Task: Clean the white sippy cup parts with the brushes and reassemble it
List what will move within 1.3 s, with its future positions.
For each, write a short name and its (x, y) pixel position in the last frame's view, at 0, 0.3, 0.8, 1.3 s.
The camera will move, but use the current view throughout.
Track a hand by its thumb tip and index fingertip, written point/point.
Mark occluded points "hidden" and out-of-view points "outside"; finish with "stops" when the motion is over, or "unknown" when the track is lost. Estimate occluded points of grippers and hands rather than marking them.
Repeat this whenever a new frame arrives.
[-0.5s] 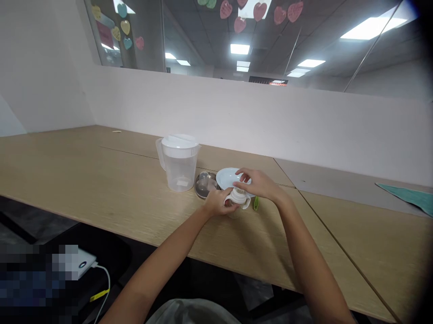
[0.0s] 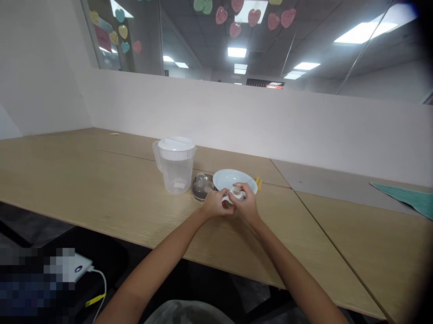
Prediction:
left hand: (233, 207)/(230, 197) (232, 206)/(230, 196) (209, 181)/(211, 178) (208, 185)/(211, 179)

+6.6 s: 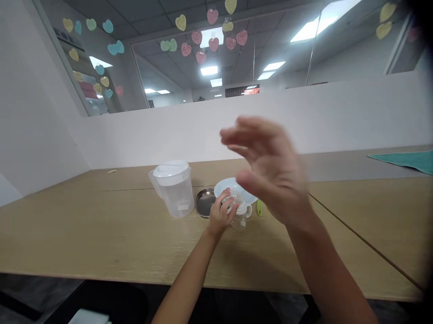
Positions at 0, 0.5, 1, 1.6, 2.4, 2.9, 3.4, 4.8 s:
clear dome cap: (229, 202) (237, 201) (239, 197) (239, 197) (245, 199) (246, 199) (258, 187) hidden
left hand: (235, 206)/(233, 198) (241, 210)/(240, 194) (246, 213)/(236, 192) (244, 213)/(236, 197) (245, 213)/(239, 203) (245, 214)/(239, 197) (246, 216)/(240, 198) (241, 214)/(235, 204)
right hand: (233, 170)/(230, 128) (239, 192)/(231, 191) (241, 196)/(236, 189) (238, 196)/(235, 190) (240, 201)/(241, 189) (242, 203)/(246, 187) (254, 191)/(261, 178) (232, 210)/(232, 201)

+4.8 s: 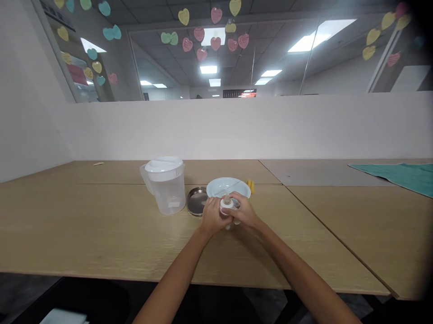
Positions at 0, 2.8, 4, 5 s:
white screw lid with spout: (227, 203) (229, 202) (229, 198) (252, 182)
right hand: (223, 209)/(223, 200) (215, 204)/(219, 189) (234, 211)/(227, 191) (247, 183)/(254, 179)

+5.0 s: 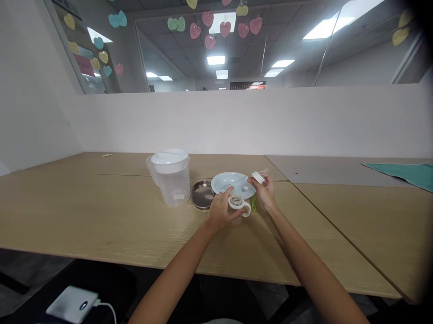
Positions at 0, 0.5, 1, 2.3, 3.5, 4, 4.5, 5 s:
white screw lid with spout: (258, 177) (249, 185) (242, 189) (246, 187) (251, 183) (252, 183) (250, 186) (249, 193)
left hand: (245, 210)/(233, 188) (244, 211)/(234, 189) (242, 211)/(233, 191) (244, 210)/(237, 191) (243, 210)/(237, 192) (243, 210)/(237, 193) (239, 208)/(224, 183) (180, 184)/(146, 184)
right hand: (252, 179)/(260, 175) (243, 189)/(252, 182) (237, 194)/(243, 188) (245, 190)/(244, 182) (253, 188)/(249, 186) (249, 189)/(242, 180) (246, 189)/(250, 181) (242, 190)/(245, 193)

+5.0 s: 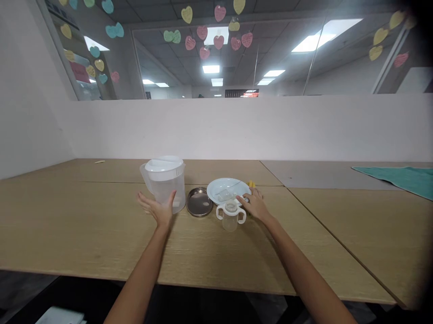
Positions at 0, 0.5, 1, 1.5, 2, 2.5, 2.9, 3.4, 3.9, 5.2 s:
clear pitcher with white lid: (166, 184) (172, 179) (191, 184) (191, 184) (192, 183) (203, 190) (202, 190) (175, 179) (168, 183) (167, 185)
left hand: (176, 191)/(140, 192) (184, 193)/(154, 186) (194, 199)/(175, 184) (193, 199)/(175, 184) (195, 202)/(167, 185) (199, 208)/(182, 189) (198, 208)/(181, 190) (186, 196)/(155, 187) (181, 195)/(151, 190) (224, 200)/(225, 196)
right hand: (238, 196)/(242, 199) (239, 195)/(242, 200) (230, 211)/(228, 201) (229, 210)/(227, 202) (229, 210)/(227, 202) (229, 209)/(228, 203) (229, 209)/(228, 203) (229, 209)/(227, 202) (229, 210)/(227, 202) (248, 203)/(251, 204)

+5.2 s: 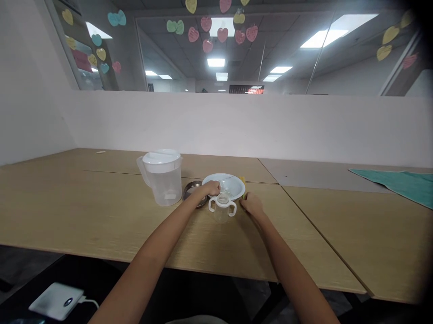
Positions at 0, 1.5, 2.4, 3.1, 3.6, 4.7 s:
yellow sponge brush with green handle: (244, 189) (230, 174) (231, 175) (233, 174) (236, 173) (227, 183)
left hand: (218, 194)/(220, 191) (217, 169)/(197, 153) (201, 171)/(196, 173) (201, 183)/(203, 181) (225, 188)/(223, 184) (206, 181)/(203, 175)
right hand: (241, 198)/(244, 199) (240, 186)/(240, 184) (242, 188)/(243, 188) (243, 186)/(244, 187) (245, 186)/(246, 187) (237, 192)/(245, 193)

